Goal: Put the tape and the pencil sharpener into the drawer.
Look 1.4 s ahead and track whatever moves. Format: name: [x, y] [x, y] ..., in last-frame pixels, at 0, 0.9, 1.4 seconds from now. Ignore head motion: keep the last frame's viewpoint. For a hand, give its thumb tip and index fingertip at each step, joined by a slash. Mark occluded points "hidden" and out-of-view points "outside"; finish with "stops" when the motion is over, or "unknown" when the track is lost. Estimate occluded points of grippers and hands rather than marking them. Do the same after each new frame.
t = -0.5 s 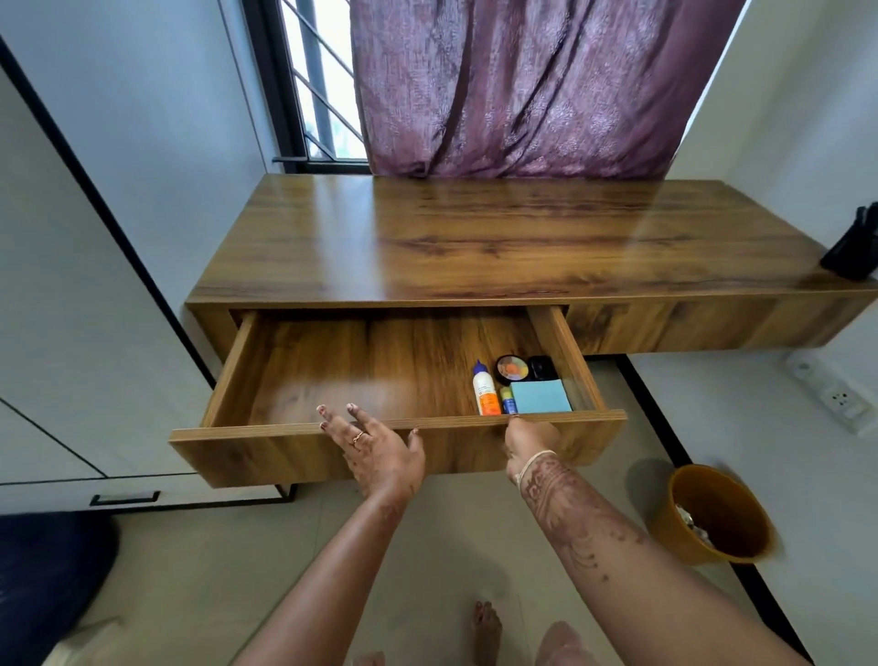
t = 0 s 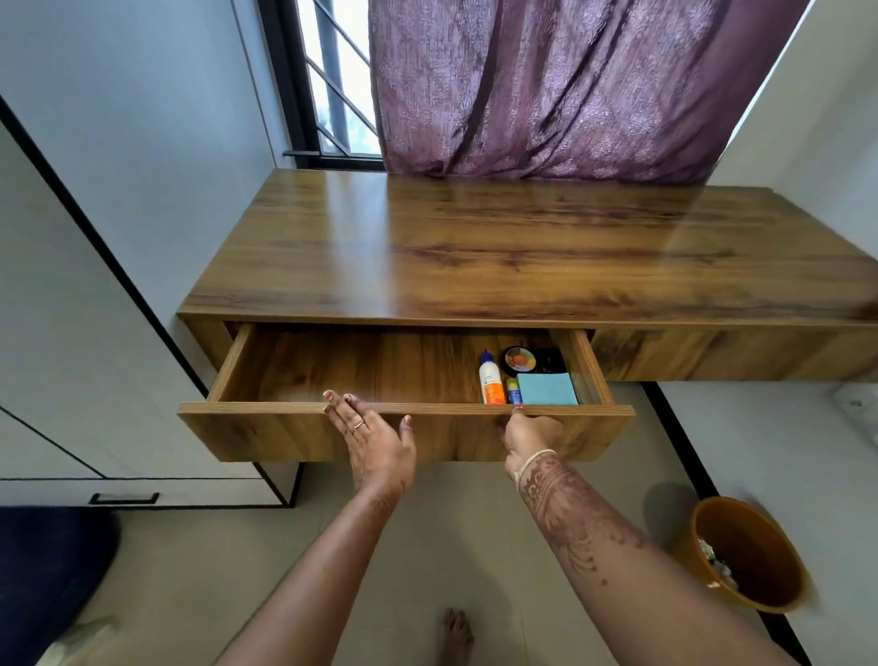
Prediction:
wooden desk drawer: [409, 420] [425, 346] [425, 347]
left hand: [405, 411]/[340, 396] [406, 307]/[354, 341] [404, 300]/[368, 339]
right hand: [508, 403]/[522, 414] [519, 302]/[515, 324] [519, 302]/[514, 322]

